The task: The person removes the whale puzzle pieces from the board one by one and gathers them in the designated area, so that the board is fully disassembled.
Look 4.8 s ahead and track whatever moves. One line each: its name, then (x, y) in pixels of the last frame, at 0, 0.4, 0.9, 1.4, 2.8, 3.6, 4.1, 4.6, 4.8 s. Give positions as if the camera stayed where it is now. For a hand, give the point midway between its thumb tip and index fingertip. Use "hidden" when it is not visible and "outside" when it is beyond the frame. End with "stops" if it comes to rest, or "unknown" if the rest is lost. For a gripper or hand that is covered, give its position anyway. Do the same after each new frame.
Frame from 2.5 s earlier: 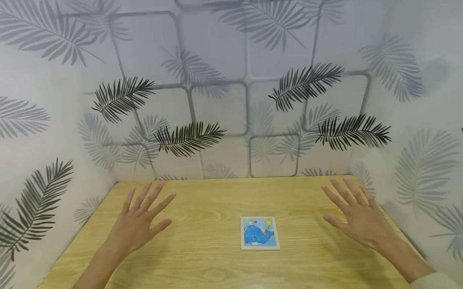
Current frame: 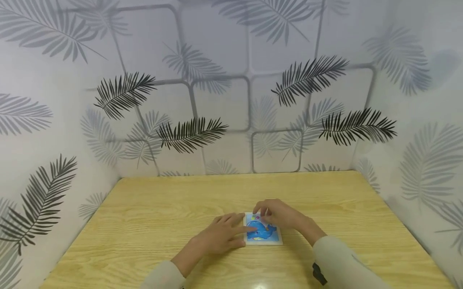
light blue corner puzzle piece: (251, 219) (251, 219) (252, 219) (252, 219) (252, 219) (253, 218) (256, 216) (274, 211) (279, 212)
right hand: (257, 211) (252, 211) (251, 211) (251, 211) (251, 212) (251, 213) (257, 209) (274, 205) (279, 206)

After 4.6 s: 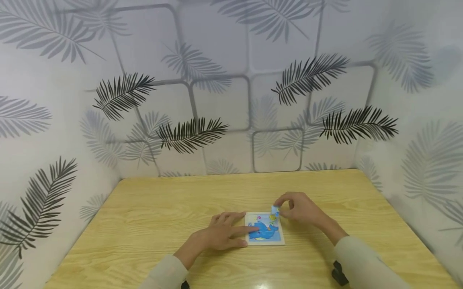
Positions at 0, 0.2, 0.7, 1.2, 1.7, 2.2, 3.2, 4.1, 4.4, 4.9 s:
light blue corner puzzle piece: (276, 210) (281, 212) (290, 215) (294, 219) stops
puzzle piece with pink fish: (262, 218) (262, 218) (262, 218) (262, 218) (262, 218) (262, 217) (269, 212) (308, 216) (313, 218) (313, 218)
right hand: (275, 205) (280, 206) (289, 208) (290, 213) (271, 208) (258, 215) (268, 206) (303, 209) (308, 212) (307, 211)

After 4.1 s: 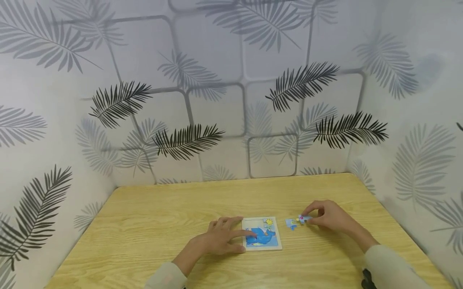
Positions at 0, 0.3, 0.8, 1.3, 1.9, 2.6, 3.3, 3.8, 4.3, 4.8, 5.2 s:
puzzle piece with yellow sun: (270, 223) (270, 223) (270, 223) (270, 223) (270, 223) (270, 223) (272, 221) (275, 218) (297, 211) (319, 213) (327, 218)
right hand: (299, 212) (304, 215) (303, 214) (280, 212) (266, 219) (265, 220) (266, 219) (274, 211) (294, 206) (313, 208) (321, 212)

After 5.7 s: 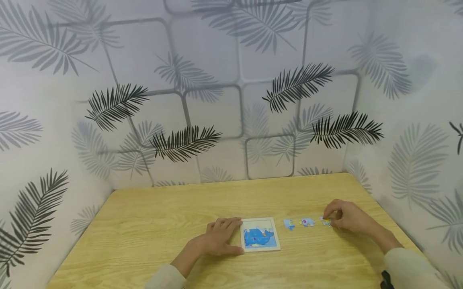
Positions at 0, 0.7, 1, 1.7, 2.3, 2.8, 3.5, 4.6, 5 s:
blue whale head puzzle piece: (250, 234) (250, 234) (250, 234) (250, 234) (250, 231) (252, 229) (278, 221) (294, 238) (295, 239)
right hand: (320, 214) (279, 211) (262, 216) (249, 225) (247, 226) (249, 223) (275, 216) (291, 234) (281, 222)

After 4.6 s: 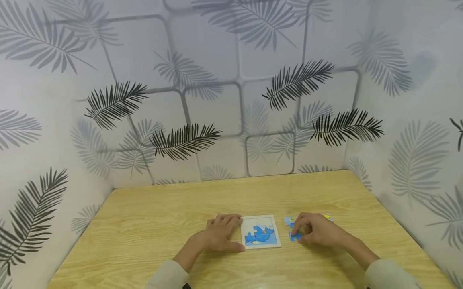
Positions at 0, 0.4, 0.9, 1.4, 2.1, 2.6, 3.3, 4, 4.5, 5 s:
blue whale body puzzle piece: (260, 231) (260, 231) (260, 231) (260, 231) (259, 230) (271, 224) (303, 227) (314, 233) stops
right hand: (291, 231) (281, 220) (262, 220) (256, 224) (257, 224) (271, 216) (299, 220) (308, 227) (301, 220) (277, 218)

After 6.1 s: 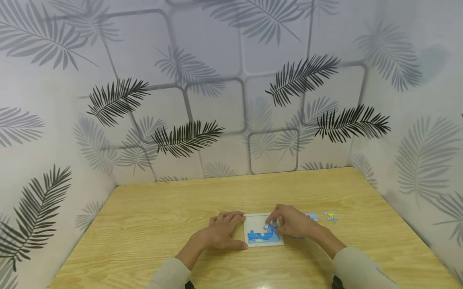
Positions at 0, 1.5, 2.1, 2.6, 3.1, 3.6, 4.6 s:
blue whale tail puzzle piece: (272, 227) (319, 221) (338, 228) stops
right hand: (268, 221) (313, 215) (330, 220) (328, 220) (294, 212) (266, 218) (249, 232)

